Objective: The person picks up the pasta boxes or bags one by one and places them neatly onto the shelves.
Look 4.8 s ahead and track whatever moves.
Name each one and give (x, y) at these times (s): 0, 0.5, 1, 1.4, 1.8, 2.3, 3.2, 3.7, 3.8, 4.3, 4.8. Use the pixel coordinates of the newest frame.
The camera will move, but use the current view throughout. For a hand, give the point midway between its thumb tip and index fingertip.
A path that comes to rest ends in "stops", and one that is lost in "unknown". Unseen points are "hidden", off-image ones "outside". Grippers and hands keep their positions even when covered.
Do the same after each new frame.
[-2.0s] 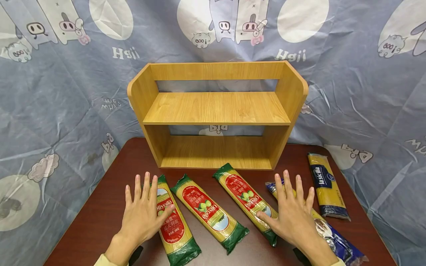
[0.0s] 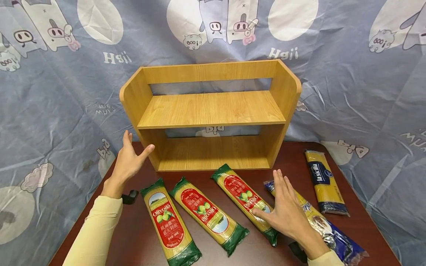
left hand: (142, 137) (140, 131) (142, 129) (145, 124) stops
right hand: (269, 190) (268, 190) (266, 191) (264, 193) (263, 195) (261, 197) (260, 202) stops

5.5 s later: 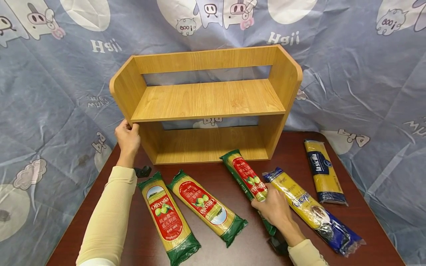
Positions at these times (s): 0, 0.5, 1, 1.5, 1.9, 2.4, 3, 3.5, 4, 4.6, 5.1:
green and red Olivoila spaghetti bag: (254, 189) (255, 179) (256, 164) (252, 158) (250, 151) (249, 150) (247, 148) (246, 148) stops
right hand: (264, 194) (266, 183) (267, 170) (261, 163) (258, 159) (257, 157) (255, 157) stops

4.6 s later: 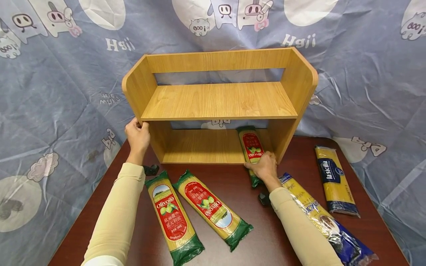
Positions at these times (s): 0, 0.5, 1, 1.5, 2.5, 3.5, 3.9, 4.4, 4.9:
right hand: (261, 160) (261, 159) (266, 156) (266, 157) (267, 160) (263, 170) (253, 179) (239, 191) (226, 202)

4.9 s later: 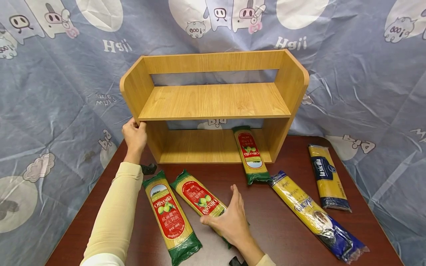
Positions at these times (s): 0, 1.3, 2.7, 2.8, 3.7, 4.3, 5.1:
green and red Olivoila spaghetti bag: (208, 207) (208, 207) (210, 206) (210, 206) (210, 205) (210, 204) (215, 197)
right hand: (223, 199) (221, 202) (218, 209) (218, 210) (220, 213) (220, 212) (224, 203)

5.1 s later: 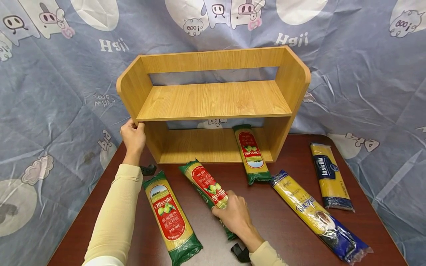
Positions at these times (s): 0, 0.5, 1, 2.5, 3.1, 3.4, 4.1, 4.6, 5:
green and red Olivoila spaghetti bag: (214, 198) (219, 187) (223, 175) (228, 156) (227, 154) (225, 152) stops
right hand: (224, 204) (229, 193) (233, 182) (232, 164) (231, 164) (229, 161) (230, 158) stops

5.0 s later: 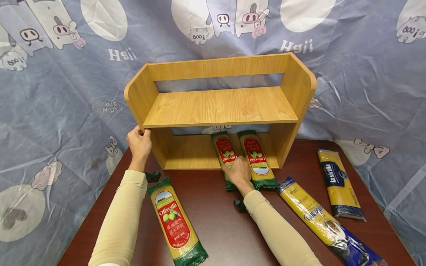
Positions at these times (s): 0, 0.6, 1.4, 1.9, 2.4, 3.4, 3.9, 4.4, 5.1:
right hand: (235, 163) (235, 159) (235, 159) (235, 159) (233, 162) (226, 178) (221, 187) (210, 198) (197, 212)

